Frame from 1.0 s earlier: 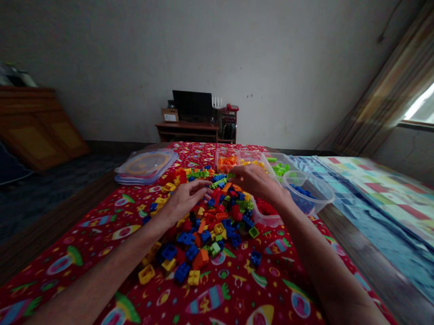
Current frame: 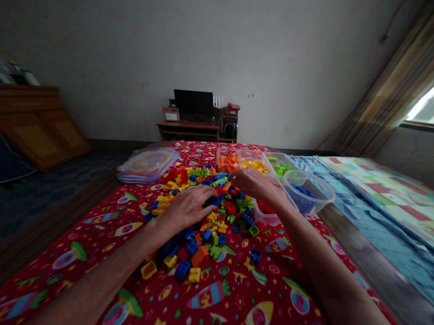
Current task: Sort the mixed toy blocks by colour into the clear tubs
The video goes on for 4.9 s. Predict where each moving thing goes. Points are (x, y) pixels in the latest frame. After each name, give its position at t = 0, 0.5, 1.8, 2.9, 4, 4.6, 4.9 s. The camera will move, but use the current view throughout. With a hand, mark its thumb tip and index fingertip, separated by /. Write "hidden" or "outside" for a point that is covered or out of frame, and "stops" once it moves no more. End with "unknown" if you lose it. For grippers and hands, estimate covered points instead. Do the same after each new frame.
small bunch of blue toy blocks: hidden hidden (207, 200) (208, 192) (209, 196) (280, 159) hidden
left hand: (216, 206)/(218, 198) (196, 184)/(198, 184) (201, 205)/(213, 197) (213, 197)/(210, 193) (211, 183)/(204, 174) (208, 190)/(215, 188) (212, 198)/(219, 197)
right hand: (237, 181)/(234, 186) (235, 190)/(234, 196) (222, 201)/(217, 203) (211, 198)/(215, 199) (205, 202)/(203, 190) (274, 162)/(272, 160) (298, 167)/(301, 162)

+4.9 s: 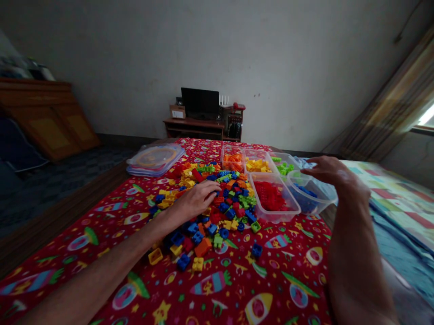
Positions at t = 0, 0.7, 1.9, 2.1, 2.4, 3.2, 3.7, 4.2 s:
pile of mixed toy blocks: (207, 215) (207, 215) (207, 215) (207, 215) (207, 215) (207, 215) (207, 215) (205, 206)
left hand: (216, 193)/(222, 192) (212, 196)/(218, 185) (196, 179)/(197, 178) (199, 194)/(198, 190) (202, 184)/(201, 182) (210, 190)/(209, 192) (223, 216)/(227, 200) (239, 229)/(243, 226)
right hand: (302, 166)/(304, 162) (229, 192)/(222, 190) (270, 179)/(267, 176) (262, 173)/(260, 170) (250, 178)/(248, 180) (245, 178)/(243, 179) (254, 174)/(252, 176) (252, 175)/(251, 181)

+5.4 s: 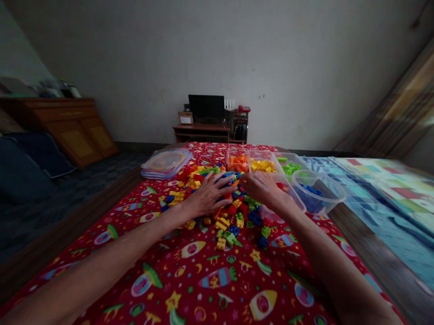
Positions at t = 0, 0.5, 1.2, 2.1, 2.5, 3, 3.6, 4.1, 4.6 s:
yellow toy block: hidden hidden hidden hidden hidden (238, 177) (255, 164) hidden hidden
left hand: (231, 203)/(238, 191) (171, 217)/(170, 191) (223, 201)/(219, 177) (221, 186)/(226, 180) (227, 188)/(228, 186) (229, 194)/(230, 192) (218, 191)/(224, 188) (219, 192)/(220, 186) (216, 188)/(218, 186)
right hand: (245, 182)/(245, 187) (249, 179)/(249, 186) (245, 183)/(245, 189) (238, 178)/(235, 179) (237, 183)/(233, 183) (240, 183)/(236, 181) (249, 167)/(251, 167) (242, 176)/(243, 183) (233, 209)/(232, 208)

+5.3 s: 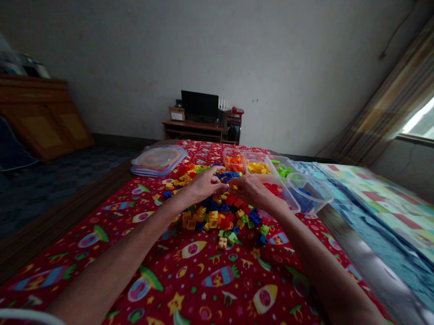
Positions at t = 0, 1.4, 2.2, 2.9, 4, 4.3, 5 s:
left hand: (230, 186)/(226, 170) (219, 198)/(224, 192) (218, 193)/(225, 188) (221, 195)/(226, 194) (212, 189)/(218, 189) (213, 183)/(215, 187) (212, 183)/(215, 187)
right hand: (230, 191)/(230, 193) (262, 168)/(256, 170) (240, 192)/(235, 197) (244, 193)/(229, 192) (228, 201)/(222, 202) (217, 206)/(216, 211) (215, 214)/(212, 221)

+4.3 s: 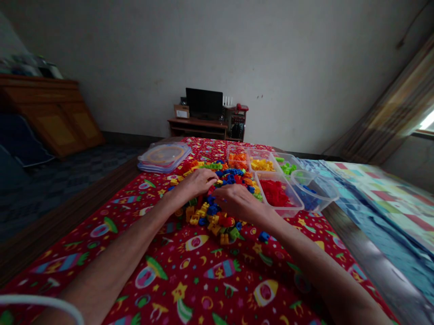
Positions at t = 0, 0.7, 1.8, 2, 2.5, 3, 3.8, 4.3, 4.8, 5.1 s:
red toy block: hidden hidden hidden hidden (236, 198) (241, 189) hidden hidden hidden hidden
orange toy block: hidden hidden hidden hidden hidden hidden hidden hidden (234, 187) (248, 177)
left hand: (216, 179)/(217, 183) (215, 179)/(218, 183) (221, 187)/(222, 188) (221, 187)/(221, 188) (221, 187)/(220, 189) (220, 186)/(219, 190) (222, 186)/(217, 192) (218, 200)/(220, 197) (234, 187)/(223, 193) (229, 195)/(230, 193)
right hand: (219, 201)/(218, 206) (217, 209)/(215, 216) (264, 150)/(262, 149) (255, 161)/(251, 162) (236, 207)/(241, 203) (242, 192)/(239, 194) (261, 176)/(260, 180) (250, 185)/(250, 192) (235, 191)/(237, 192) (251, 180)/(251, 182)

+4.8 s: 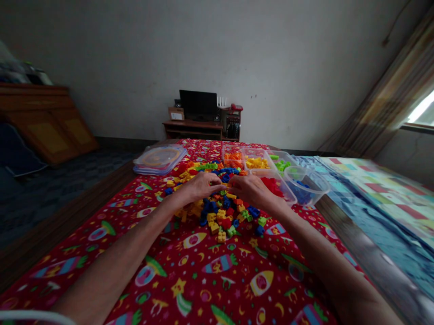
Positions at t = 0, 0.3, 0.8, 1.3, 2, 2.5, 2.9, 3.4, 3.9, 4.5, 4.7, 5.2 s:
orange toy block: (229, 185) (242, 175) hidden hidden hidden hidden hidden hidden hidden hidden hidden hidden
blue toy block: hidden hidden hidden hidden hidden hidden hidden hidden hidden (219, 186) (222, 180) (231, 172)
left hand: (228, 185)/(219, 192) (224, 193)/(226, 191) (223, 201)/(223, 200) unknown
right hand: (229, 189)/(232, 190) (245, 178)/(245, 180) (246, 159)/(243, 162) (230, 179)/(227, 182) (226, 186)/(226, 180) (225, 186)/(220, 176) (225, 183)/(222, 175) (303, 167)/(303, 169) (247, 171)/(244, 175) (226, 190)/(219, 188) (226, 184)/(218, 177) (231, 175)/(229, 169)

